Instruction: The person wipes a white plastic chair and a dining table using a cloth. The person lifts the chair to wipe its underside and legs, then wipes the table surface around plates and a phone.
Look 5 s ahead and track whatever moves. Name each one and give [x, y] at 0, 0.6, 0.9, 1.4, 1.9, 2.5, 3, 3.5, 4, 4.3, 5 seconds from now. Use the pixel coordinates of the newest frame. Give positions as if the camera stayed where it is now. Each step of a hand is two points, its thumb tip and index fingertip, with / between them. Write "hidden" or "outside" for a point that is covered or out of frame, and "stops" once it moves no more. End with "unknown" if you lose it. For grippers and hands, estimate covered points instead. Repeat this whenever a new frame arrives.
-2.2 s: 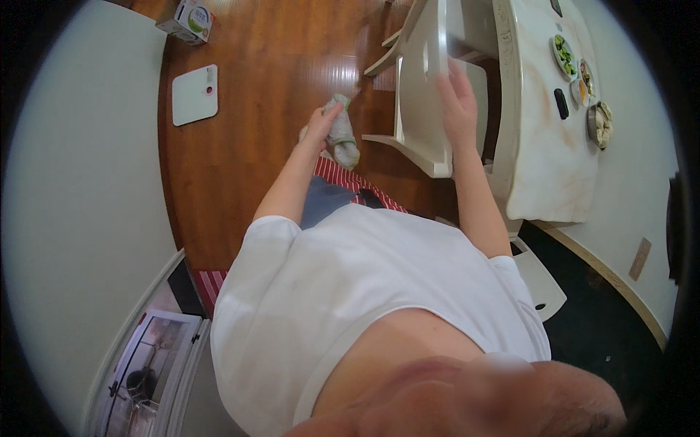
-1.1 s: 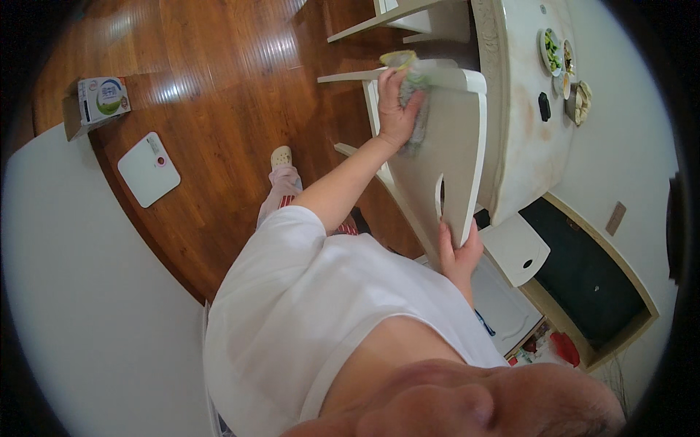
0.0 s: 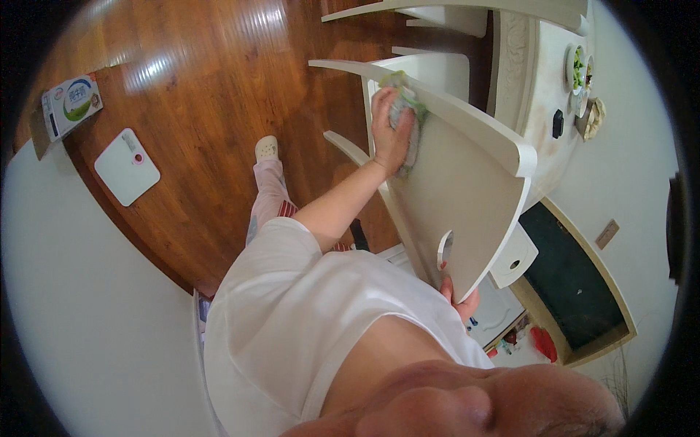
gray cloth with green trim: [406, 118] [359, 93] [389, 106] [464, 125] [401, 111] [415, 181] [389, 279] [458, 340] [420, 283] [400, 271] [418, 250]
white dining chair: [437, 173] [429, 166] [434, 166] [440, 175] [430, 157] [435, 162] [422, 194] [431, 181] [431, 181] [418, 191] [427, 184]
left hand: [409, 111]/[400, 92] [356, 65]/[354, 67] [385, 81]/[384, 76] [465, 144]/[467, 103] [413, 97]/[398, 67] [422, 171]/[412, 144] [395, 281]/[396, 256] [446, 355]/[464, 345] [472, 274]/[477, 251] [447, 261]/[439, 231] [457, 263]/[452, 237]
right hand: [443, 278]/[456, 266] [443, 284]/[455, 271] [448, 278]/[459, 264] [451, 273]/[462, 258] [443, 270]/[457, 251] [437, 267]/[455, 244] [465, 259]/[444, 233] [455, 345]/[463, 314] [436, 283]/[423, 267] [417, 270]/[409, 255] [423, 255]/[424, 238]

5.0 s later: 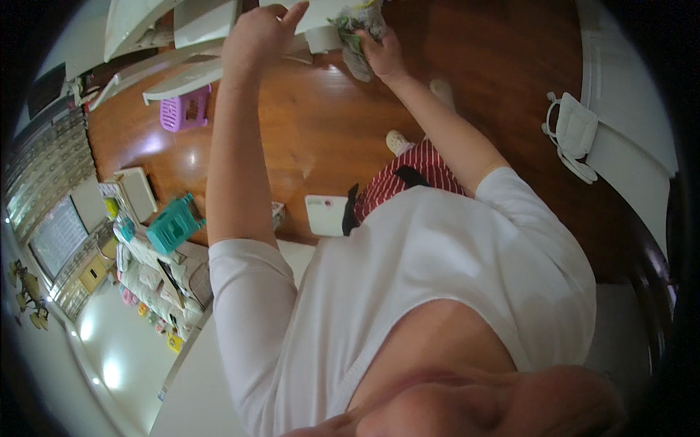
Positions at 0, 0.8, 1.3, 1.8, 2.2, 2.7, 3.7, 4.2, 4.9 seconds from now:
gray cloth with green trim: [358, 35] [372, 54] [407, 113] [397, 52] [303, 66] [298, 66] [297, 43] [304, 47] [312, 34]
white dining chair: [273, 38] [289, 37] [296, 38] [301, 30] [298, 24] [295, 23] [292, 17] [284, 25] [299, 18]
left hand: [308, 5]/[286, 18] [294, 14]/[274, 27] [299, 17]/[277, 28] [300, 13]/[277, 20] [300, 10]/[275, 16] [298, 4]/[275, 9] [309, 1]/[283, 10] [258, 59]/[245, 50] [348, 273]/[355, 268]
right hand: [349, 34]/[348, 25] [367, 37]/[370, 39] [399, 96]/[403, 105] [395, 40]/[388, 47] [316, 92]/[308, 50] [313, 94]/[311, 53] [306, 74]/[310, 36] [322, 66]/[316, 28] [319, 54]/[320, 18]

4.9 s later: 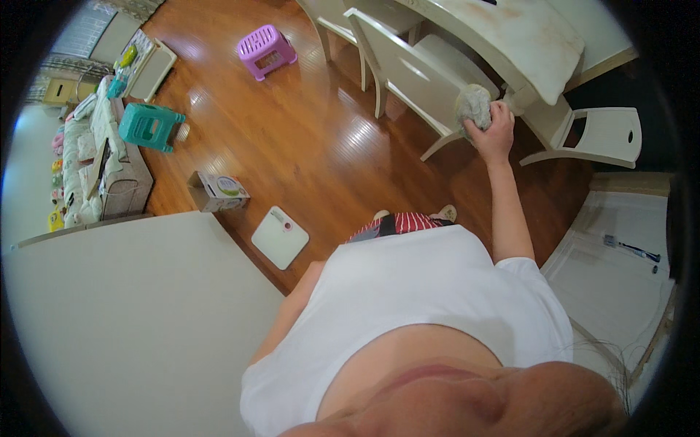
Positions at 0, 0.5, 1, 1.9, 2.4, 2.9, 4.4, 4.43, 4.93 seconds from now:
gray cloth with green trim: [474, 108] [469, 109] [475, 116] [332, 36] outside outside outside outside [384, 5]
left hand: [341, 266]/[344, 268] [369, 247]/[373, 247] [412, 244]/[411, 244] [247, 175]/[248, 176] [238, 139]/[238, 142] [239, 116]/[239, 120] [281, 59]/[275, 59] [281, 59]/[275, 59] [271, 65]/[267, 64]
right hand: [466, 119]/[485, 106] [463, 121]/[483, 107] [469, 126]/[484, 109] [325, 41]/[330, 28] outside outside outside outside outside/[399, 3]

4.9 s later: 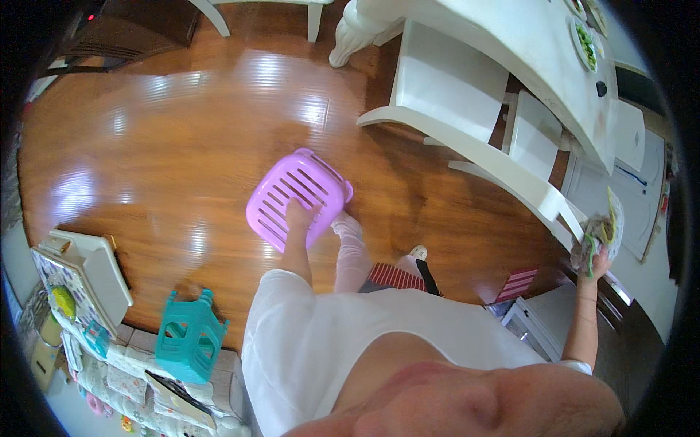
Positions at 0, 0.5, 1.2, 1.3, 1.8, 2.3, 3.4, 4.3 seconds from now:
gray cloth with green trim: [596, 240] [582, 217] [435, 333] [450, 346] [475, 325] [490, 282] [418, 254] [477, 206]
white dining chair: [525, 158] [525, 158] [525, 158] [525, 158] [525, 158] [525, 158] [545, 161] hidden
purple plastic stool: [297, 201] [297, 224] [398, 282] [440, 298] [487, 313] [499, 284] [416, 255] hidden
left hand: [319, 208]/[301, 205] [323, 243]/[299, 236] [395, 318]/[393, 296] [414, 340]/[423, 316] [458, 317]/[475, 304] [605, 312]/[615, 304] [627, 271]/[624, 259] unknown
right hand: [600, 243]/[601, 228] [574, 230]/[585, 207] [459, 318]/[450, 305] [472, 337]/[465, 324] [491, 318]/[487, 309] [498, 278]/[488, 276] [420, 251]/[415, 252] [483, 203]/[475, 197]

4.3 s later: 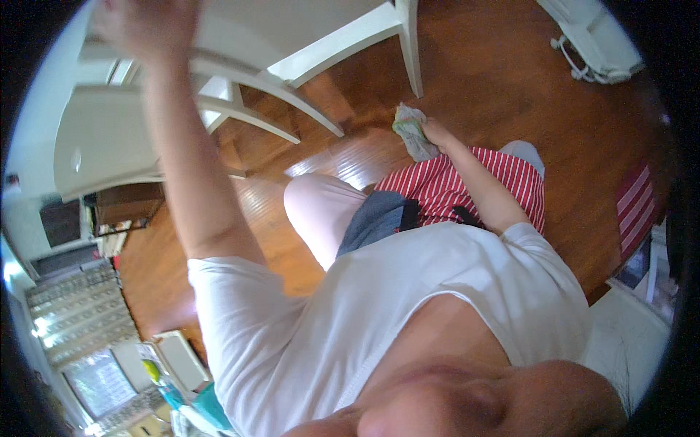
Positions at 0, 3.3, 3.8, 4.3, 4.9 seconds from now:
gray cloth with green trim: [413, 131] [389, 99] [386, 96] [399, 98] [379, 99]
white dining chair: hidden hidden [363, 62] [407, 51] [426, 42]

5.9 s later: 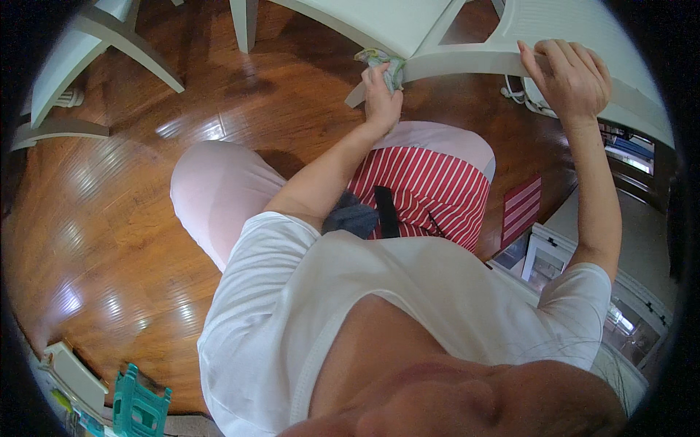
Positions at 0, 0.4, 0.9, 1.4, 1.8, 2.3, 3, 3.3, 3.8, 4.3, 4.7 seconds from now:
gray cloth with green trim: [384, 69] [398, 118] [304, 57] [318, 47] [338, 67] [422, 71] [372, 19] [420, 65] [379, 32] [297, 32] [258, 41]
white dining chair: [459, 27] [459, 36] [448, 34] [437, 29] [446, 48] [426, 52] [429, 47] [421, 44] [422, 51] [441, 48] [445, 47]
left hand: [391, 86]/[381, 62] [390, 119]/[398, 101] [313, 51]/[310, 20] [330, 17]/[327, 13] [349, 37]/[348, 35] [418, 89]/[427, 55] [383, 28]/[382, 0] [419, 82]/[437, 60] [380, 35]/[382, 10] [306, 26]/outside [271, 9]/[263, 4]
right hand: [526, 43]/[546, 51] [522, 39]/[537, 44] [408, 91]/[426, 82] [444, 51]/[448, 51] [463, 72]/[468, 68] [455, 72]/[459, 68] [452, 66]/[455, 62] [457, 66]/[459, 66] [452, 67]/[454, 63] [467, 79]/[469, 74] [472, 81]/[478, 79]

